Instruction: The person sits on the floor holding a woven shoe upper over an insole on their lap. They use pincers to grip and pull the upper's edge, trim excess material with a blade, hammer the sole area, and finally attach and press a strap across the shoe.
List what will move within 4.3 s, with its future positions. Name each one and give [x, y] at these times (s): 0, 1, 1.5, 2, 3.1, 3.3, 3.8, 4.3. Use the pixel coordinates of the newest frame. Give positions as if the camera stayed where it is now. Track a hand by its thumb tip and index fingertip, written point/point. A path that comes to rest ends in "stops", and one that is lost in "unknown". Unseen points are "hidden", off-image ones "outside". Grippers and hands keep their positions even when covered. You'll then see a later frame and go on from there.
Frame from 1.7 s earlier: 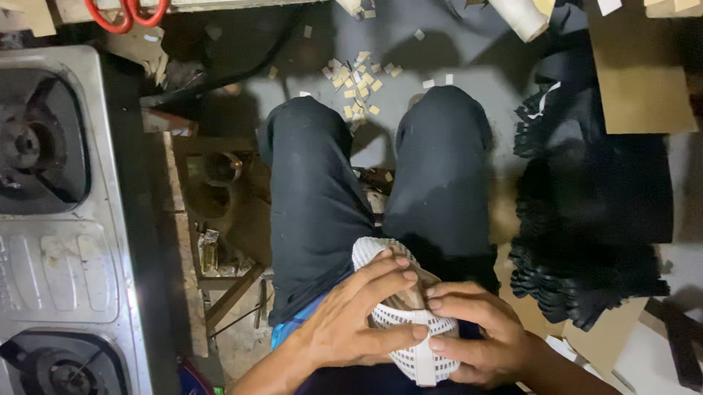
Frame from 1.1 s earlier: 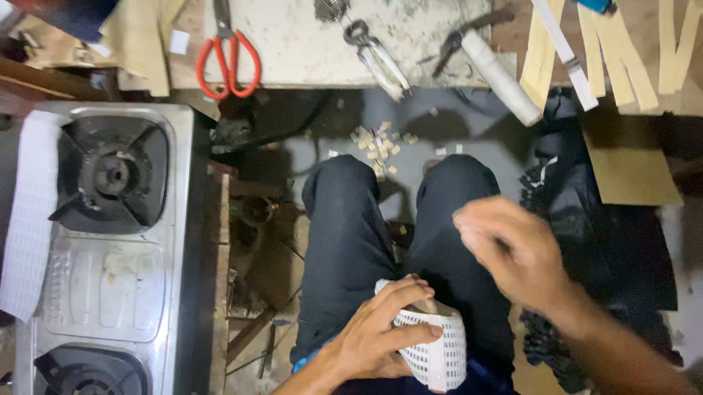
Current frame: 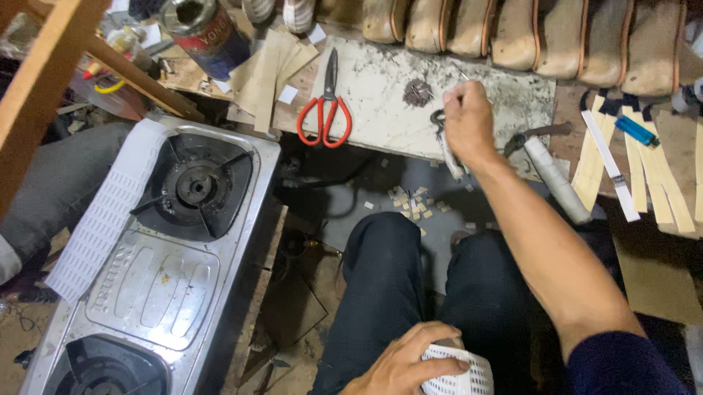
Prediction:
white woven shoe upper on a last: [457, 371] outside outside outside [466, 386] [467, 387] [465, 381] [464, 380]
hammer with white wrapped handle: [549, 173] [549, 173] [549, 173] [549, 173] outside outside outside outside
left hand: [455, 386]/[462, 368] outside outside outside/[475, 384] outside/[471, 369] outside/[473, 371] outside/[469, 364] outside/[467, 361]
right hand: [441, 88]/[445, 88] [488, 385]/[485, 379] [489, 384]/[491, 377] [500, 370]/[484, 318] outside outside outside outside

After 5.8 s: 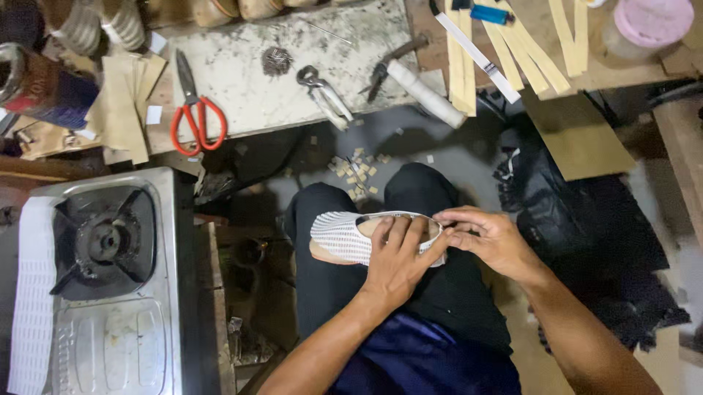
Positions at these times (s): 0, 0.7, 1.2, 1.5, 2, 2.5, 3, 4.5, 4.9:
white woven shoe upper on a last: [368, 237] [375, 246] [379, 243] [375, 245] [369, 244] [367, 273] [378, 268] [384, 224] [366, 271]
left hand: [430, 251]/[452, 225] [323, 260]/[303, 240] [325, 252]/[323, 252] [320, 250]/[320, 258] [312, 253]/[307, 263] [304, 278]/[304, 279] [303, 286]/[306, 284] [336, 260]/[343, 262] [356, 238]/[360, 214]
right hand: [446, 241]/[439, 214] [441, 252]/[432, 226] [441, 245]/[430, 220] [437, 251]/[430, 222] [434, 252]/[426, 224] [438, 296]/[420, 267] [462, 261]/[440, 217] [375, 254]/[367, 236] [363, 246]/[358, 226]

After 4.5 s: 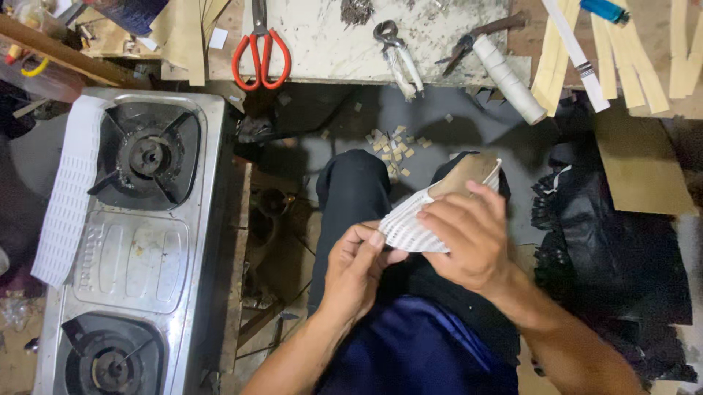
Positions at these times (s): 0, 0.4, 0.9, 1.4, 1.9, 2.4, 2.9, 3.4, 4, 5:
white woven shoe upper on a last: [437, 208] [402, 251] [392, 239] [387, 237] [404, 244] [415, 261] [410, 260] [402, 266] [401, 262] [401, 205]
metal pincers with white wrapped handles: [398, 58] [398, 58] [398, 58] [407, 39] [469, 205] [465, 237] [448, 239] [440, 253] [434, 239] [474, 340]
left hand: [377, 234]/[383, 237] [401, 216]/[408, 193] [385, 198]/[387, 182] [380, 193]/[380, 176] [397, 204]/[397, 184] [418, 229]/[419, 205] [407, 233]/[418, 203] [400, 217]/[399, 213] [395, 236]/[401, 202] [355, 178]/[344, 137]
right hand: [420, 237]/[420, 216] [406, 226]/[403, 205] [414, 123]/[427, 108] [406, 48]/[404, 16] [457, 220]/[438, 203] [455, 237]/[466, 254] [442, 251]/[454, 267] [433, 262]/[444, 282] [433, 260]/[432, 248] [478, 250]/[440, 250]

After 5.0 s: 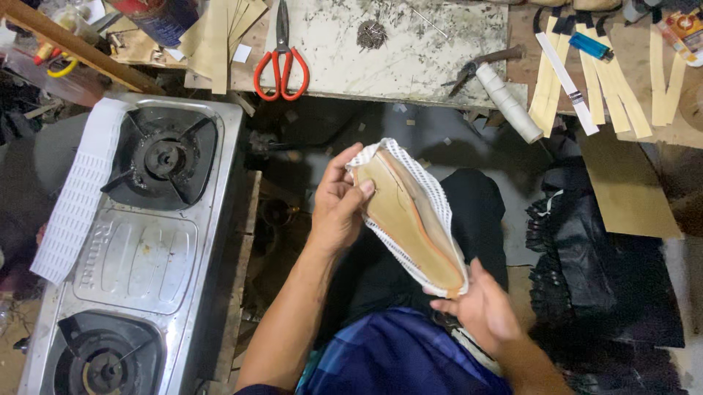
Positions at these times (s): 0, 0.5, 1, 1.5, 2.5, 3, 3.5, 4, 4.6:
white woven shoe upper on a last: [409, 217] [407, 215] [394, 238] [423, 289] [430, 300] [432, 221] [414, 225] [411, 229] [409, 228]
metal pincers with white wrapped handles: [472, 346] [472, 346] [472, 346] [472, 346] [472, 346] [472, 346] [465, 328] [478, 251] [489, 223]
left hand: [368, 189]/[359, 151] [368, 206]/[379, 195] [369, 231]/[373, 209] [392, 268]/[404, 243] [394, 258]/[469, 273] [426, 244]/[410, 211] [437, 251]/[439, 231] [438, 252]/[437, 236] [435, 245]/[435, 236]
right hand: [479, 264]/[442, 264] [440, 271]/[463, 245] [431, 330]/[438, 283] [452, 269]/[449, 257] [476, 271]/[471, 273] [458, 325]/[469, 308] [468, 343]/[460, 311] [478, 253]/[469, 249] [483, 222]/[489, 234]

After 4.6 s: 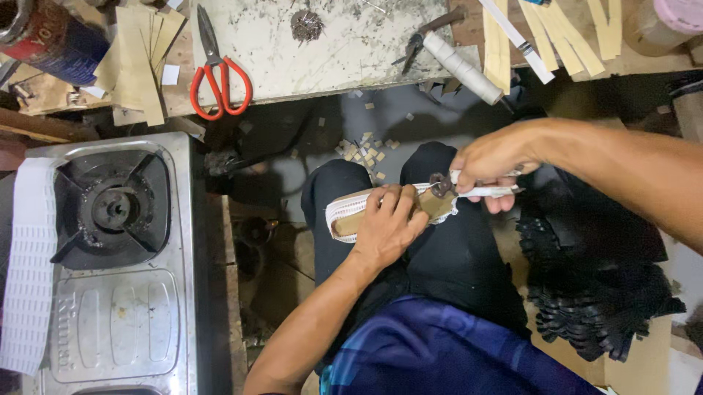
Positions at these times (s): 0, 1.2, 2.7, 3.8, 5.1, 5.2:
white woven shoe upper on a last: [390, 211] [395, 201] [388, 198] [383, 180] [400, 174] [396, 173]
metal pincers with white wrapped handles: [467, 188] [468, 197] [499, 211] [354, 242] [394, 228] [391, 228]
left hand: [419, 221]/[417, 212] [427, 219]/[424, 197] [458, 183]/[446, 171] [351, 233]/[349, 219] [364, 217]/[361, 189] [358, 214]/[359, 187]
right hand: [460, 187]/[469, 196] [457, 213]/[460, 205] [476, 211]/[460, 213] [384, 246]/[376, 219] [401, 237]/[393, 213] [393, 228]/[390, 209]

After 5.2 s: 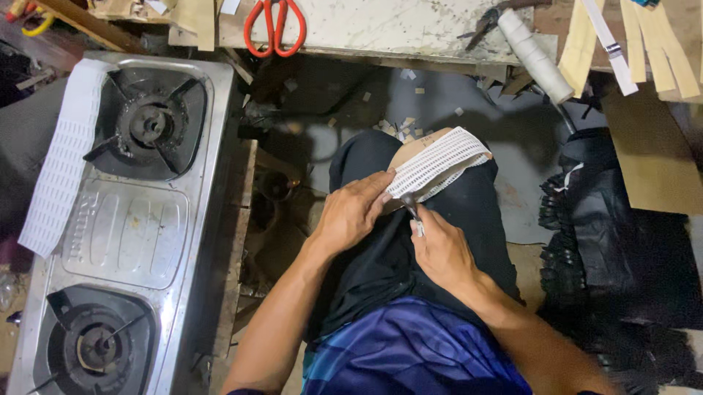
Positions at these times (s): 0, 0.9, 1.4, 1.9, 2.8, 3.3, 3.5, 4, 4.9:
white woven shoe upper on a last: [435, 167] [435, 165] [421, 175] [432, 206] [412, 222] [442, 234] [450, 233] [450, 235] [446, 240]
metal pincers with white wrapped handles: [416, 219] [425, 214] [502, 191] [514, 241] [492, 228] [494, 222] [505, 223] [509, 236] [506, 225]
left hand: [383, 199]/[392, 172] [386, 191]/[391, 164] [379, 193]/[383, 172] [378, 189]/[362, 147] [421, 208]/[407, 159] [459, 230]/[452, 172] [461, 233]/[458, 180] [482, 248]/[481, 189] [473, 234]/[470, 182]
right hand: [416, 224]/[418, 203] [413, 215]/[419, 212] [482, 194]/[483, 184] [476, 244]/[489, 225] [477, 244]/[475, 243] [497, 241]/[475, 208] [509, 243]/[489, 208] [538, 263]/[537, 257] [525, 243]/[513, 230]

